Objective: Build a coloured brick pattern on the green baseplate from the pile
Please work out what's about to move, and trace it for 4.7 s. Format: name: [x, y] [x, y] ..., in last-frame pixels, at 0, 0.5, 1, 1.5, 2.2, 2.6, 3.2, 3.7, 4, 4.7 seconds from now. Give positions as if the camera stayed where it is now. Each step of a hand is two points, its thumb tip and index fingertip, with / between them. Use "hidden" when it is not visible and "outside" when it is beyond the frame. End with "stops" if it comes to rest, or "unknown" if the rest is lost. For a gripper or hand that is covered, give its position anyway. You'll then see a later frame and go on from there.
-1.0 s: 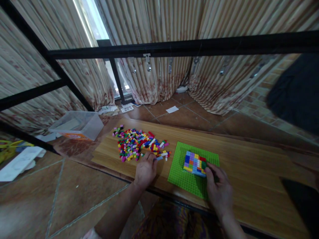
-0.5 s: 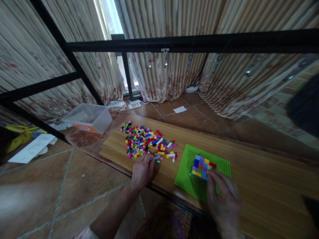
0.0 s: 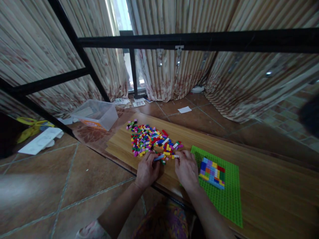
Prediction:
long white brick: [175, 157] [177, 157] [188, 170] [213, 185] [219, 164] [220, 166] [223, 164] stops
left hand: [158, 162]/[160, 159] [158, 162]/[160, 158] [179, 172]/[182, 164] [208, 183]/[212, 183] [217, 160]/[217, 166] [216, 162]/[218, 167] [205, 162]/[207, 159] [194, 194]/[200, 186] [199, 194]/[203, 186] [195, 183]/[198, 168]
right hand: [178, 158]/[175, 154] [178, 158]/[175, 158] [192, 170]/[187, 167] [219, 187]/[212, 182] [224, 165]/[218, 164] [222, 166]/[217, 165] [238, 173]/[234, 169] [231, 177]/[226, 173] [230, 172]/[226, 168] [185, 146]/[180, 144]

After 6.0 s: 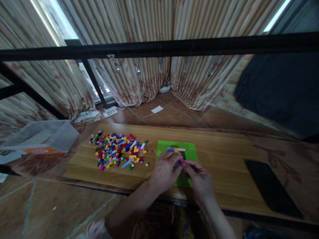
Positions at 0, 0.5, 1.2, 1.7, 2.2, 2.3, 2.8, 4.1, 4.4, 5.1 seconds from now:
small magenta brick: [181, 161] [194, 158] [184, 153] hidden hidden hidden hidden [183, 154] stops
left hand: [181, 166]/[184, 161] [182, 155]/[183, 151] [182, 156]/[185, 151] [179, 158]/[183, 152] [171, 158]/[175, 152] [169, 159]/[173, 153] [170, 164]/[174, 158] [138, 152]/[140, 150] [140, 152]/[140, 150] [144, 156]/[145, 154]
right hand: [183, 163]/[183, 163] [192, 158]/[190, 158] [183, 151]/[183, 151] [182, 151]/[183, 152] [183, 152]/[184, 153] [183, 152]/[184, 154] [182, 152]/[183, 154] [194, 159]/[192, 159] stops

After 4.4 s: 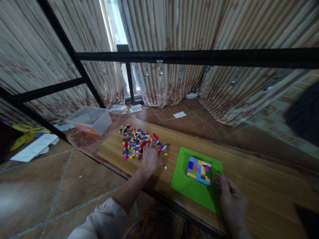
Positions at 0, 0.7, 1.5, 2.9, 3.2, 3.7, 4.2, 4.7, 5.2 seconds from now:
small magenta brick: hidden [165, 154] [197, 183] [209, 169] stops
left hand: [161, 151]/[161, 149] [165, 157]/[167, 155] [196, 191]/[200, 181] [172, 175]/[177, 173] [173, 175]/[178, 174] [174, 176]/[178, 175] [174, 176]/[179, 175] [163, 158]/[168, 155] [164, 155]/[166, 156]
right hand: [222, 177]/[216, 177] [221, 177]/[216, 177] [200, 186]/[199, 179] [214, 167]/[211, 167] [211, 166]/[211, 166] [208, 166]/[209, 166] [215, 167]/[212, 169] [235, 187]/[233, 188] [231, 186]/[228, 185]

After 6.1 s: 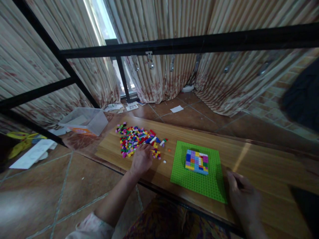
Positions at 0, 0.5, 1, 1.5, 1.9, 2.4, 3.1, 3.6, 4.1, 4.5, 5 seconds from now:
small pale lilac brick: hidden hidden [161, 142] [192, 153] [201, 154] [201, 156] [202, 157] stops
left hand: [151, 151]/[155, 151] [151, 152]/[154, 151] [162, 145]/[163, 146] [192, 152]/[193, 154] [201, 155]/[203, 154] [200, 156]/[203, 155] [200, 160]/[202, 158] [192, 162]/[197, 154] [155, 162]/[159, 159] [152, 160]/[155, 158] [152, 160]/[155, 158]

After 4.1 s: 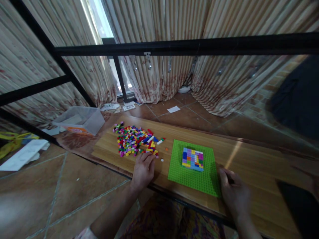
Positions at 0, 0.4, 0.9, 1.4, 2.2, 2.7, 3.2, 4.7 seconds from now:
small dark blue brick: hidden hidden hidden hidden hidden hidden [144, 144] [196, 156]
left hand: [153, 160]/[157, 157] [149, 159]/[153, 156] [150, 159]/[153, 157] [148, 161]/[150, 152] [148, 160]/[151, 153] [150, 159]/[152, 154] [146, 148]/[148, 143] [195, 155]/[198, 156]

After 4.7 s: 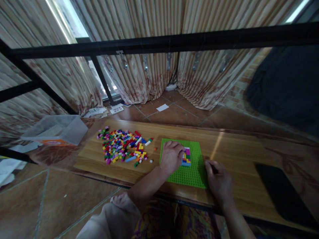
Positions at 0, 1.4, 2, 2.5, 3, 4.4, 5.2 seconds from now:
small light blue brick: hidden hidden hidden hidden hidden [130, 144] [177, 149]
left hand: [183, 152]/[185, 152] [183, 156]/[185, 154] [172, 157]/[175, 149] [129, 156]/[133, 153] [131, 147]/[135, 144] [132, 150]/[135, 148] [177, 156]/[181, 156]

